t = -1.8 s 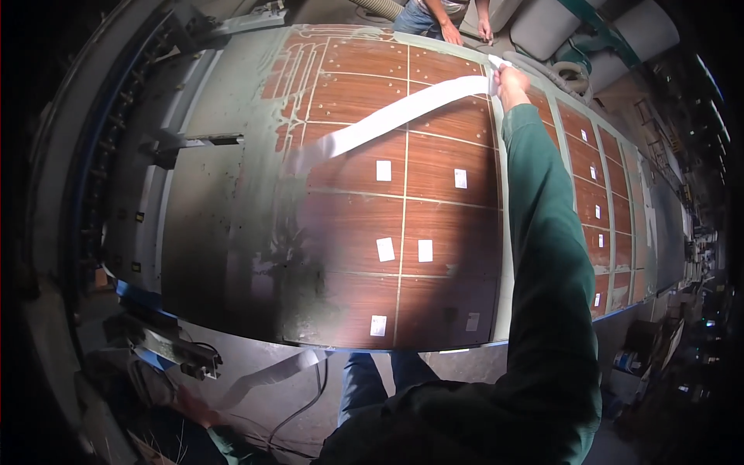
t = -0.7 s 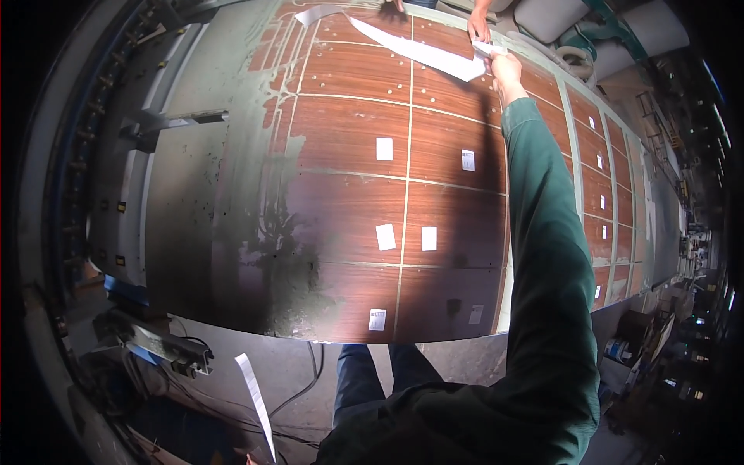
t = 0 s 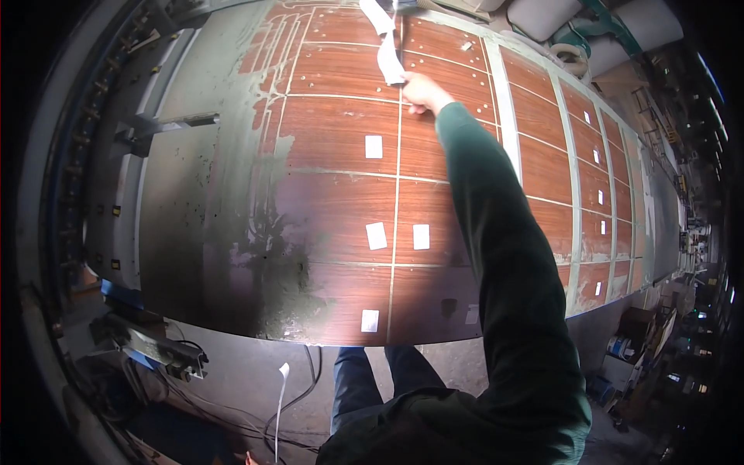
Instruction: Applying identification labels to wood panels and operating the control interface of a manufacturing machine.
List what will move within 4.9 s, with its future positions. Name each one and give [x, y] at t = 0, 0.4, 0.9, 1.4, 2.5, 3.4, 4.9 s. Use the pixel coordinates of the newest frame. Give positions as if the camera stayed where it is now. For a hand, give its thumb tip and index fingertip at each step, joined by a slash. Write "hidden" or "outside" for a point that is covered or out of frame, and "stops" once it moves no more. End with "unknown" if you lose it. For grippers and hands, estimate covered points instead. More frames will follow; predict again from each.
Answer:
long white label strip: [386, 46] [340, 7] [340, 7] hidden hidden hidden hidden
white label backing paper: [279, 409] [297, 403] [413, 358] [498, 370] [528, 427] [603, 383] hidden
left hand: [220, 394]/[223, 394] [251, 405]/[254, 407] [422, 322]/[422, 329] [448, 342]/[450, 341] [535, 421]/[530, 424] [603, 388]/[608, 384] [620, 394]/[618, 394]
right hand: [407, 93]/[400, 78] [423, 150]/[424, 137] [421, 381]/[414, 367] [528, 386]/[527, 379] [539, 429]/[537, 426] [601, 382]/[607, 378] [617, 393]/[616, 391]

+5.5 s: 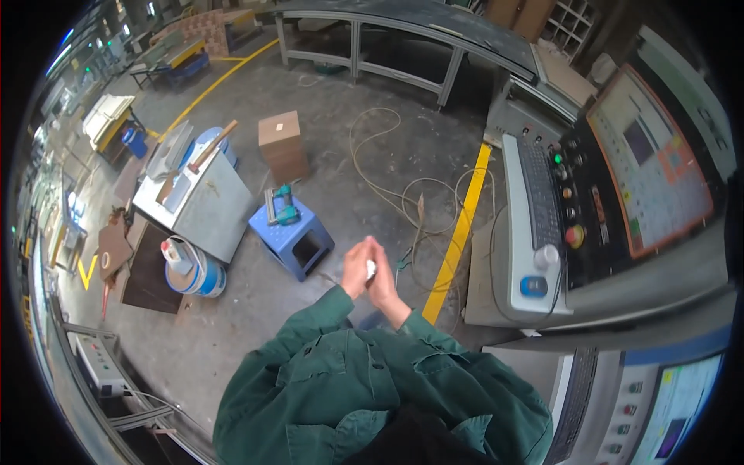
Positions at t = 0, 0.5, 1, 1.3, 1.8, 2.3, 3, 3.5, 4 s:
white label backing paper: [370, 270] [339, 181] [321, 124] [286, 123] [200, 64] hidden hidden hidden hidden
left hand: [362, 236]/[371, 243] [383, 138]/[371, 128] [314, 115]/[310, 118] [273, 124]/[277, 126] [267, 177]/[274, 179] [294, 181]/[301, 184] [97, 179]/[99, 190] [149, 253]/[140, 255] [121, 442]/[118, 432]
right hand: [376, 248]/[364, 238] [389, 145]/[376, 152] [321, 115]/[316, 122] [286, 121]/[277, 119] [203, 71]/[201, 60] [261, 144]/[254, 143] [279, 184]/[278, 190] [305, 205]/[309, 213] [296, 360]/[299, 365]

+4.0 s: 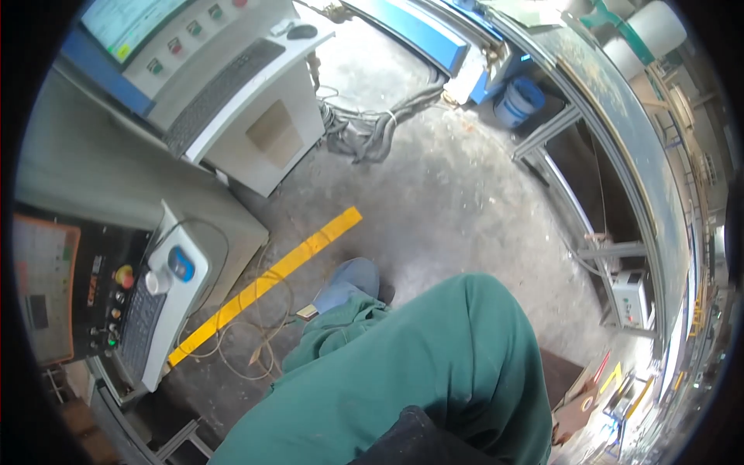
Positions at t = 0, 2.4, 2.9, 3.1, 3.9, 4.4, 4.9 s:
left hand: [655, 324]/[651, 327] outside outside outside outside outside outside
right hand: [439, 295]/[439, 288] outside outside outside outside outside outside

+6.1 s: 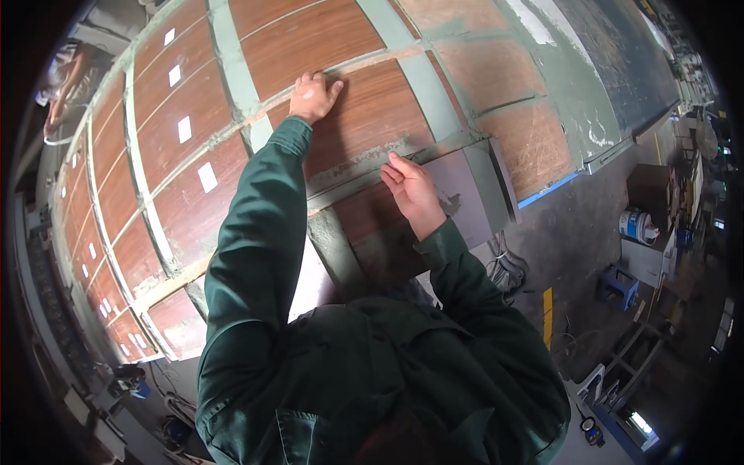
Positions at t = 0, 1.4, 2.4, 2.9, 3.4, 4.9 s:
long brown wood panel: [203, 192] [200, 206] [205, 212] [191, 227] [194, 220] [211, 209]
left hand: [341, 85]/[323, 79] [214, 235]/[224, 237] [146, 260]/[148, 259] [152, 277]/[153, 275] [162, 283]/[166, 279] [163, 289]/[177, 299]
right hand: [392, 155]/[400, 160] [389, 122]/[377, 123] [403, 123]/[392, 126] [405, 117]/[396, 120] [416, 124]/[404, 121] [396, 146]/[392, 163]

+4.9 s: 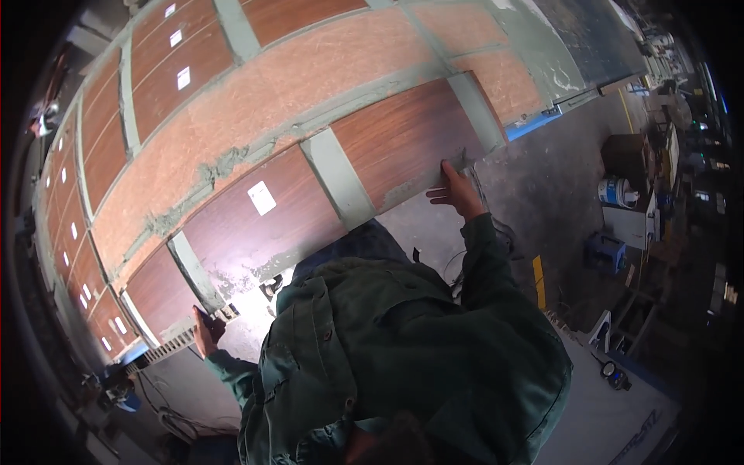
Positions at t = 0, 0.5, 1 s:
left hand: [192, 311]/[208, 319] [209, 312]/[187, 292] [188, 313]/[176, 291]
right hand: [444, 162]/[432, 174] [420, 198]/[422, 167] [424, 168]/[404, 150]

